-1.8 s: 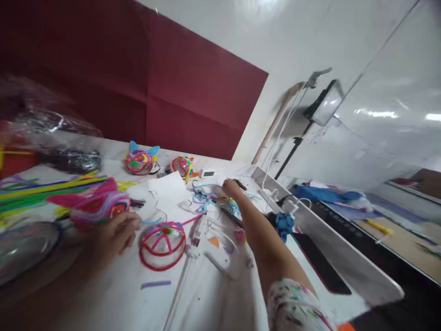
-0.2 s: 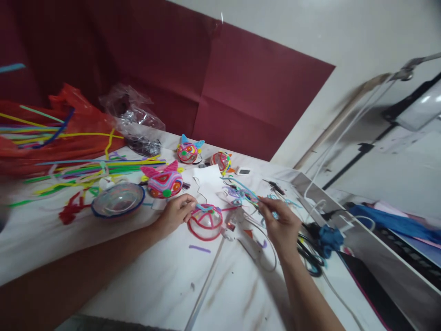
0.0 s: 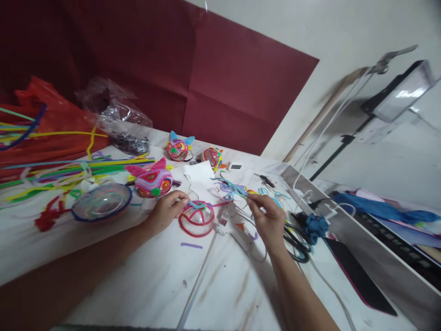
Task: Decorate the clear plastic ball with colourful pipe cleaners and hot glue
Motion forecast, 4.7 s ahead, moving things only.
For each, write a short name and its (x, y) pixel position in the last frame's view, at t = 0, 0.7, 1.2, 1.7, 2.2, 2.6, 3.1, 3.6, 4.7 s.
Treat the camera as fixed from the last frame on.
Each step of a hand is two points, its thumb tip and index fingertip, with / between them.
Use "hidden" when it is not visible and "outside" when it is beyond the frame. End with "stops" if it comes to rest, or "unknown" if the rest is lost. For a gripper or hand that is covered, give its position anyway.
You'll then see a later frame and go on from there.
clear ball with pink pipe cleaner decoration: (196, 219) (196, 219) (197, 218) (196, 219) (196, 222) (195, 219) (192, 220) (193, 220) (202, 229)
long light blue pipe cleaner: (233, 187) hidden hidden hidden hidden hidden hidden (222, 180) (211, 210)
short light blue pipe cleaner: (196, 206) (199, 204) (197, 201) (200, 206) (202, 210) (200, 207) (192, 191) (192, 191) hidden
left hand: (191, 201)/(188, 204) (187, 199)/(185, 202) (186, 195)/(187, 199) (188, 200)/(189, 205) (189, 203)/(191, 211) (189, 198)/(187, 204) (181, 197)/(178, 195) (183, 202)/(184, 195) (197, 212)/(196, 200)
right hand: (250, 200)/(247, 197) (217, 216)/(220, 201) (200, 234)/(214, 193) (203, 231)/(216, 198) (203, 232)/(215, 200) (203, 237)/(213, 198) (224, 195)/(222, 188) (229, 189)/(226, 186) (231, 217)/(225, 218)

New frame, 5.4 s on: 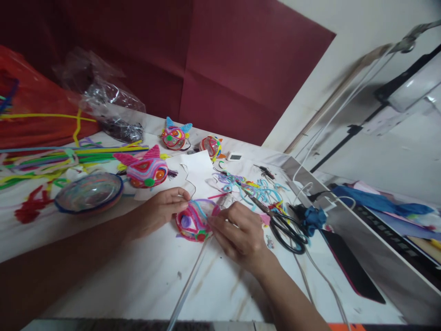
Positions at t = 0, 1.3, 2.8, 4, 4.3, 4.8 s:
long light blue pipe cleaner: (198, 211) (194, 215) (186, 208) (188, 211) stops
left hand: (193, 204)/(189, 201) (194, 207)/(190, 206) (197, 217)/(192, 208) (196, 223)/(195, 207) (196, 222)/(196, 209) (196, 222)/(198, 206)
right hand: (214, 223)/(208, 229) (211, 230)/(203, 235) (208, 220)/(205, 233) (213, 219)/(200, 219) (208, 218)/(195, 214) (205, 217)/(195, 212)

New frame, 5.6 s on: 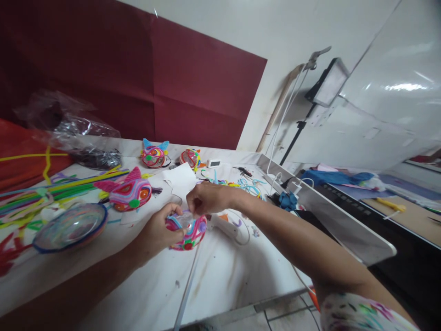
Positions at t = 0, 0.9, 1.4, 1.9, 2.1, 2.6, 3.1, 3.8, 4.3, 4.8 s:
clear ball with pink pipe cleaner decoration: (186, 230) (187, 229) (185, 230) (184, 233) (185, 234) (185, 237) (185, 221) (185, 211) (185, 215) (180, 216)
long light blue pipe cleaner: (176, 222) (185, 228) (183, 225) (180, 226) (180, 229) (195, 226) (197, 205) (191, 196) (191, 196) (186, 198)
black-handled scissors: (265, 212) (265, 212) (265, 212) (265, 212) (265, 212) (265, 212) (265, 212) (265, 212) (254, 209) (266, 207)
left hand: (183, 230)/(180, 217) (185, 229)/(178, 216) (185, 213)/(183, 207) (189, 211)/(183, 212) (195, 224)/(189, 228) (193, 225)/(192, 230) (192, 211)/(187, 215) (187, 206)/(183, 207) (187, 207)/(183, 209) (182, 207)/(179, 211)
right hand: (198, 215)/(196, 216) (200, 220)/(195, 212) (197, 219)/(194, 213) (195, 222)/(193, 207) (197, 222)/(193, 206) (212, 212)/(208, 204) (211, 254)/(201, 242) (229, 231)/(221, 227) (260, 216)/(261, 212) (275, 215)/(272, 202)

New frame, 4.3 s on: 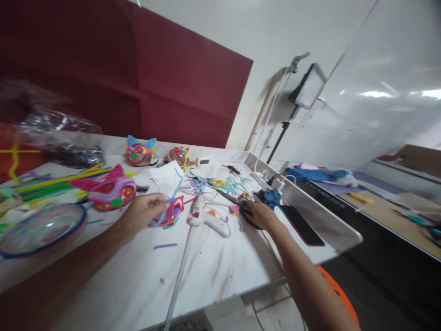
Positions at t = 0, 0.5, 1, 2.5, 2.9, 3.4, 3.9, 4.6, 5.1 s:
long light blue pipe cleaner: (175, 193) (170, 196) (169, 195) (172, 199) (172, 202) (172, 199) (173, 200) (165, 209) (160, 214)
black-handled scissors: (239, 205) (248, 203) (218, 218) (214, 219) (216, 221) (215, 222) (215, 224) (215, 222) (228, 201)
left hand: (170, 205)/(167, 207) (166, 205)/(163, 209) (167, 205)/(164, 209) (168, 211)/(167, 215) (168, 211)/(166, 215) (167, 211)/(167, 215) (168, 212)/(167, 216) (167, 209)/(165, 214) (166, 209)/(164, 212)
right hand: (245, 212)/(246, 208) (259, 210)/(256, 198) (222, 230)/(220, 210) (219, 227)/(215, 205) (221, 228)/(215, 207) (219, 230)/(214, 210) (220, 229)/(216, 212) (216, 227)/(214, 215) (231, 204)/(230, 196)

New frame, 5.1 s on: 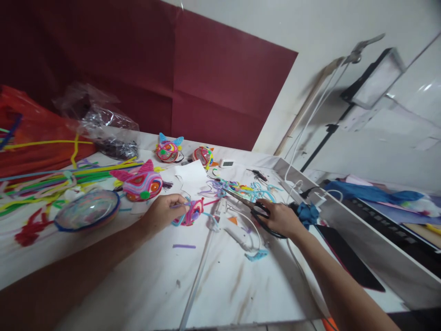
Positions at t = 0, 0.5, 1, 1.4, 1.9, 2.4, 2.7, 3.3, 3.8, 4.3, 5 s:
clear ball with pink pipe cleaner decoration: (189, 212) (189, 213) (188, 220) (189, 220) (189, 219) (190, 214) (187, 210) (185, 200) (184, 199) (179, 199) (176, 200)
white hot glue gun: (231, 226) (231, 226) (231, 226) (231, 226) (231, 226) (231, 226) (231, 226) (231, 226) (225, 221) (234, 208) (217, 217)
left hand: (189, 208)/(187, 210) (189, 208)/(187, 211) (189, 214)/(190, 217) (191, 215)/(189, 219) (193, 216)/(191, 217) (193, 213)/(192, 211) (193, 209)/(189, 206) (187, 199)/(182, 193) (184, 197)/(181, 194) (181, 194)/(176, 194) (181, 193)/(176, 194)
right hand: (257, 213)/(256, 203) (259, 212)/(256, 201) (191, 211)/(190, 207) (193, 211)/(194, 214) (194, 208)/(197, 212) (201, 196)/(199, 202) (217, 196)/(214, 195) (286, 244)/(277, 241) (238, 232)/(228, 226) (244, 223)/(236, 204) (233, 228)/(223, 218)

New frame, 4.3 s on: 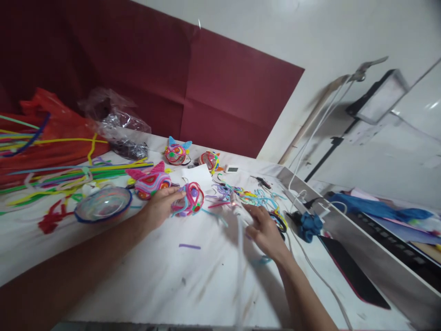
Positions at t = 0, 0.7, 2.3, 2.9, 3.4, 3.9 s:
white hot glue gun: (241, 211) (226, 218) (225, 219) (245, 214) (225, 228) (218, 227)
right hand: (249, 227)/(241, 208) (237, 232)/(227, 221) (235, 233)/(226, 220) (250, 235)/(242, 225) (234, 252)/(228, 252) (226, 249)/(222, 249)

